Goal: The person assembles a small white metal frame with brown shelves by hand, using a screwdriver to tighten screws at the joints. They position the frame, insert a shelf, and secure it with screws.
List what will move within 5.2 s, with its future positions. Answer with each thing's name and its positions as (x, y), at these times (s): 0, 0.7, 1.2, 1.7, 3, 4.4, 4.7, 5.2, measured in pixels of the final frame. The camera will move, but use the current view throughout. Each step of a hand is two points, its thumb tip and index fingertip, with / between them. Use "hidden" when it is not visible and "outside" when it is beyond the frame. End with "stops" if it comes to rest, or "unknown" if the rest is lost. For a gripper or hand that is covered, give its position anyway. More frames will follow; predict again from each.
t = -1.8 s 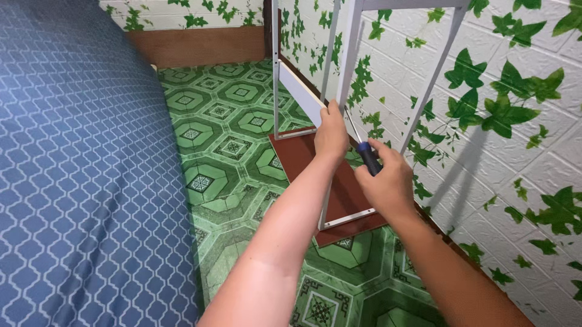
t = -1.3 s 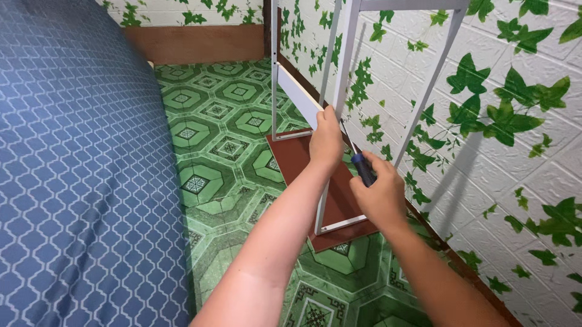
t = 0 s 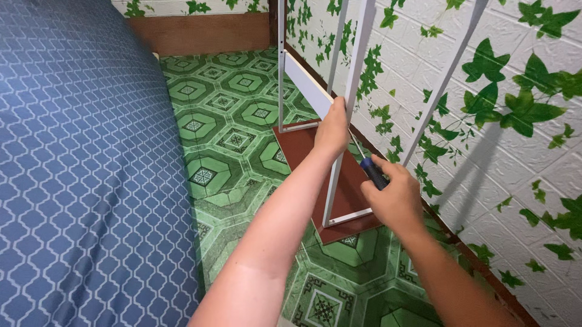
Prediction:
blue and black screwdriver: (367, 164) (352, 147) (361, 132) (372, 150) (377, 151) (385, 145) (380, 150) (379, 149)
narrow white wooden panel: (307, 84) (305, 90) (312, 79) stops
left hand: (340, 121)/(343, 106) (332, 114)/(331, 95) (341, 110)/(339, 88) (345, 112)/(345, 91) (345, 119)/(348, 94) (347, 118)/(347, 93) (347, 118)/(348, 91) (343, 112)/(346, 95)
right hand: (366, 181)/(375, 154) (350, 161)/(360, 138) (356, 144)/(367, 124) (370, 167)/(379, 144) (379, 167)/(384, 149) (391, 161)/(381, 143) (383, 165)/(390, 142) (389, 155)/(378, 145)

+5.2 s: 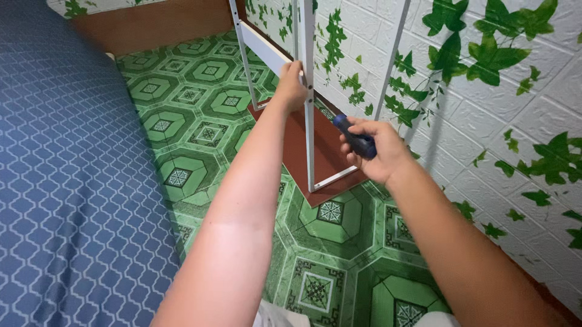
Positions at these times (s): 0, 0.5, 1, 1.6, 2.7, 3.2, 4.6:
left hand: (306, 87)/(307, 68) (300, 60)/(285, 81) (304, 72)/(289, 74) stops
right hand: (353, 128)/(342, 119) (343, 133)/(340, 113) (349, 136)/(346, 116) (351, 140)/(346, 121) (358, 134)/(345, 122) (357, 134)/(344, 121) (342, 135)/(342, 112)

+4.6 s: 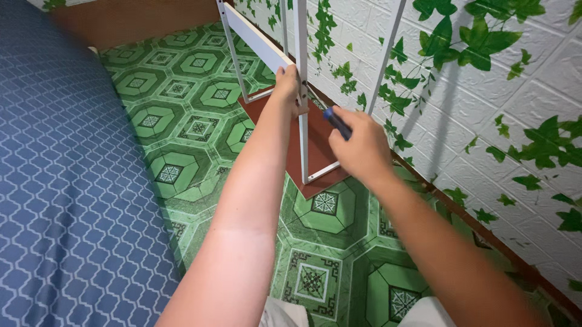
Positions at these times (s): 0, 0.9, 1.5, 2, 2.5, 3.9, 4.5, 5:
right hand: (335, 128)/(335, 104) (330, 133)/(338, 110) (347, 119)/(336, 124) (329, 140)/(336, 110) (343, 120)/(331, 120) (335, 146)/(329, 108) (339, 125)/(333, 113) (325, 138)/(332, 106)

